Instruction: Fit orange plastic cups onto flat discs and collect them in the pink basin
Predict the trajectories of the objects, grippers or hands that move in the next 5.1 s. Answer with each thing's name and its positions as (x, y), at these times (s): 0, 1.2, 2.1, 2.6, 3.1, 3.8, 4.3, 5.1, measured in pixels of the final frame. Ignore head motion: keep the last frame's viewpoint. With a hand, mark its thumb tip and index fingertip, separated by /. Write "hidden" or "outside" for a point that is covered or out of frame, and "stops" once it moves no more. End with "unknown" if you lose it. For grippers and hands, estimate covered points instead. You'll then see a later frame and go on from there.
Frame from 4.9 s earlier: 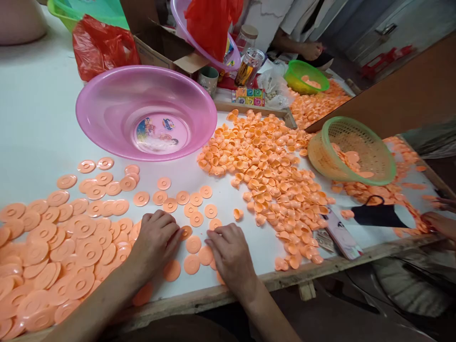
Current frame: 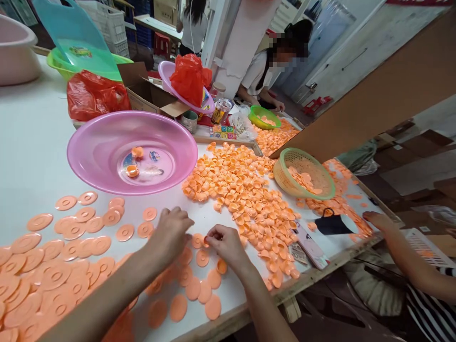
orange plastic cup: (207, 241) (174, 169) (149, 182) stops
flat orange disc: (197, 240) (172, 171) hidden hidden hidden hidden hidden hidden
orange plastic cup: (222, 266) (222, 266) (190, 225) (188, 226) (186, 225) (153, 166) (152, 146) (152, 146)
flat orange disc: hidden (175, 240) (184, 227) (183, 228) (183, 225) (147, 167) hidden hidden
orange plastic cup: hidden hidden hidden hidden hidden (222, 208) (205, 224) (197, 230)
flat orange disc: hidden (181, 246) (181, 246) (181, 246) (181, 246) (181, 246) (192, 230) (191, 231)
left hand: (188, 231)/(191, 231) (167, 169)/(168, 170) (175, 229)/(179, 233) (180, 225)/(182, 232) (179, 223)/(179, 228) (155, 174)/(156, 164) (186, 231)/(187, 235) (190, 231)/(189, 235)
right hand: (209, 239)/(208, 241) (229, 259)/(219, 251) (189, 219)/(191, 220) (188, 221)/(188, 222) (189, 223)/(186, 225) (216, 212)/(217, 208) (207, 220)/(202, 215) (196, 226)/(199, 227)

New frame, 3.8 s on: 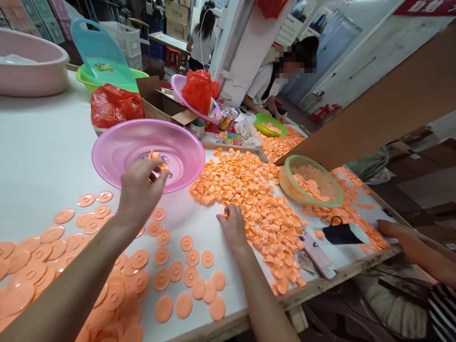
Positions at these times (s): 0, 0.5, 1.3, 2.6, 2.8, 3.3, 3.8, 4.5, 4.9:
orange plastic cup: (163, 168) (163, 150) (163, 150) (163, 150) (163, 150) (163, 150) (163, 150) (163, 150) hidden
orange plastic cup: (227, 211) (211, 226) (202, 232) (156, 160) (156, 160) (156, 160) (156, 160) hidden hidden
flat orange disc: (187, 243) (199, 230) (197, 232) hidden hidden hidden hidden hidden hidden
orange plastic cup: hidden hidden hidden (245, 225) (241, 230) (211, 252) (210, 246) (151, 156) hidden
flat orange disc: (207, 258) (207, 258) (207, 258) (207, 258) (209, 258) (206, 252) (207, 248) hidden hidden
orange plastic cup: hidden hidden hidden hidden hidden hidden hidden (212, 231) (193, 235)
flat orange disc: hidden hidden hidden (177, 237) (177, 237) (177, 237) (177, 237) (178, 237) (190, 235)
left hand: (168, 175)/(169, 166) (193, 231)/(194, 235) (196, 231)/(195, 236) (181, 197)/(184, 190) (200, 259)/(205, 263) (208, 253)/(210, 252) (208, 250)/(210, 255) (174, 241)/(179, 240) (189, 239)/(195, 235)
right hand: (221, 214)/(223, 210) (213, 221)/(208, 217) (202, 226)/(205, 227) (246, 223)/(242, 222) (241, 229)/(237, 228) (215, 250)/(216, 255) (214, 248)/(213, 256) (216, 228)/(215, 230) (197, 234)/(198, 238)

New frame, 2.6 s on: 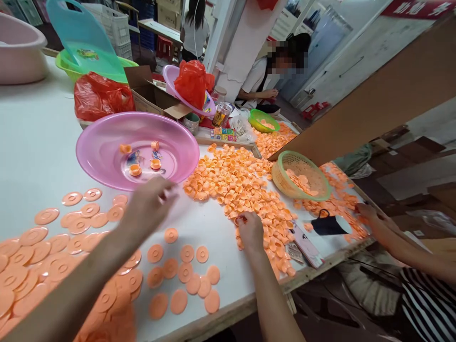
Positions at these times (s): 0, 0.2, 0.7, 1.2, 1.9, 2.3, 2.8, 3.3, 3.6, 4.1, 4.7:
orange plastic cup: (239, 220) (235, 226) (205, 249) (204, 242) (142, 152) hidden hidden hidden hidden hidden hidden
flat orange disc: (202, 254) (203, 254) (201, 248) (201, 245) hidden hidden hidden hidden hidden hidden hidden
orange plastic cup: hidden hidden hidden hidden (207, 228) (188, 232) (189, 233) (185, 228) (189, 226) (143, 148) (143, 148)
flat orange disc: (171, 235) (171, 235) (171, 235) (171, 235) (172, 235) (184, 233) (186, 233) (183, 229) (186, 227) hidden hidden
orange plastic cup: hidden hidden hidden hidden hidden hidden hidden hidden hidden (240, 236) (195, 231)
flat orange disc: (152, 211) (152, 211) (152, 211) (152, 211) (152, 211) (152, 211) (152, 211) (152, 211) (152, 211) (153, 211) (192, 234)
left hand: (174, 194)/(177, 187) (195, 256)/(199, 259) (202, 249)/(205, 248) (202, 247)/(205, 252) (168, 239)/(173, 237) (184, 236)/(189, 232) (178, 231)/(186, 229) (184, 231)/(187, 231) (183, 223)/(187, 225) (154, 210)/(155, 214) (187, 235)/(190, 237)
right hand: (240, 218)/(236, 218) (235, 225)/(231, 224) (209, 246)/(211, 251) (208, 244)/(207, 253) (210, 225)/(209, 227) (192, 231)/(192, 235) (192, 231)/(193, 234) (190, 230)/(190, 234) (211, 223)/(208, 227) (247, 234)/(242, 237) (200, 230)/(198, 232)

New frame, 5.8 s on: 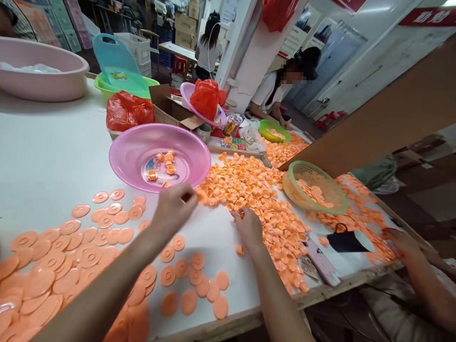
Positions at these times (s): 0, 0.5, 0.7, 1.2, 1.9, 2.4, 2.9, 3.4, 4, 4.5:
orange plastic cup: (236, 215) (214, 235) (204, 239) (199, 237) (195, 200) (156, 163) (156, 163) (156, 163) hidden hidden
flat orange disc: (178, 243) (195, 237) (200, 235) (196, 235) (194, 198) hidden hidden hidden hidden hidden
orange plastic cup: (240, 250) (240, 250) (240, 250) (240, 250) (240, 250) (223, 255) (207, 243) (208, 238) (162, 166) (162, 166)
flat orange disc: (198, 261) (198, 261) (198, 261) (198, 261) (198, 261) (198, 262) (203, 246) (205, 241) hidden hidden
orange plastic cup: hidden hidden hidden hidden hidden hidden hidden hidden (230, 229) (198, 239)
flat orange disc: hidden hidden hidden hidden hidden hidden hidden hidden (168, 253) (194, 243)
right hand: (234, 214)/(235, 215) (217, 229)/(217, 233) (207, 233)/(208, 234) (204, 235)/(203, 238) (240, 241)/(230, 230) (227, 251)/(225, 253) (211, 244)/(211, 248) (210, 242)/(209, 249) (232, 227)/(230, 229) (200, 242)/(200, 245)

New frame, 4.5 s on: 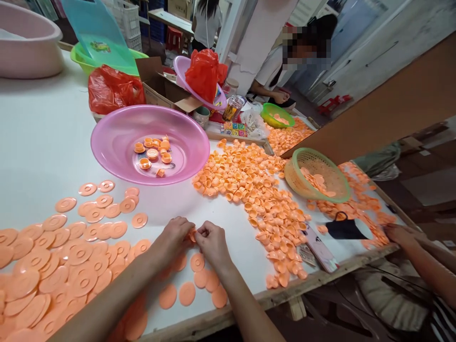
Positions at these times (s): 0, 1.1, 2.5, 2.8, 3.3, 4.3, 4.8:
orange plastic cup: (195, 235) (140, 141) (140, 141) (140, 141) hidden hidden hidden
flat orange disc: (191, 236) (140, 138) stops
orange plastic cup: hidden hidden hidden hidden (236, 217) (203, 240) (201, 236)
left hand: (193, 238)/(195, 234) (171, 238)/(178, 236) (190, 226)/(193, 226) (189, 223)/(187, 231) unknown
right hand: (198, 234)/(198, 237) (229, 215)/(220, 204) (199, 226)/(197, 231) (197, 225)/(192, 229) (241, 219)/(232, 213) (207, 238)/(206, 242) (205, 237)/(205, 244)

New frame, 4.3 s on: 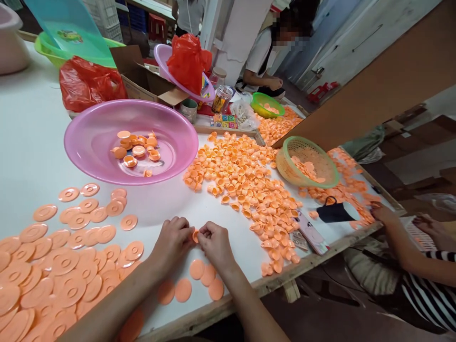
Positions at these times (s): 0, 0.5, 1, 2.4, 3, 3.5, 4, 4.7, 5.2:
orange plastic cup: (197, 236) (195, 232) (150, 176) hidden hidden hidden hidden hidden hidden
flat orange disc: (194, 237) (193, 233) (146, 176) hidden hidden hidden hidden hidden hidden
orange plastic cup: hidden hidden hidden (194, 225) (161, 172) hidden hidden hidden hidden
flat orange disc: hidden hidden hidden (192, 226) (158, 173) hidden hidden hidden hidden
orange plastic cup: hidden hidden hidden (221, 207) (221, 207) (200, 222) (195, 222) (196, 217) (174, 173)
flat orange disc: hidden hidden hidden hidden hidden (151, 234) (192, 224) (196, 221) (172, 173)
left hand: (193, 236)/(194, 239) (193, 232)/(195, 237) (146, 182)/(148, 177) (188, 226)/(190, 228) (155, 179)/(161, 178) (145, 241)/(154, 236) (181, 230)/(188, 223) (192, 218)/(196, 222) (170, 173)/(172, 173)
right hand: (201, 234)/(200, 237) (198, 233)/(198, 239) (221, 217)/(218, 214) (198, 225)/(197, 230) (226, 208)/(219, 202) (203, 218)/(203, 220) (199, 220)/(200, 221) (200, 219)/(199, 224) (216, 193)/(213, 189)

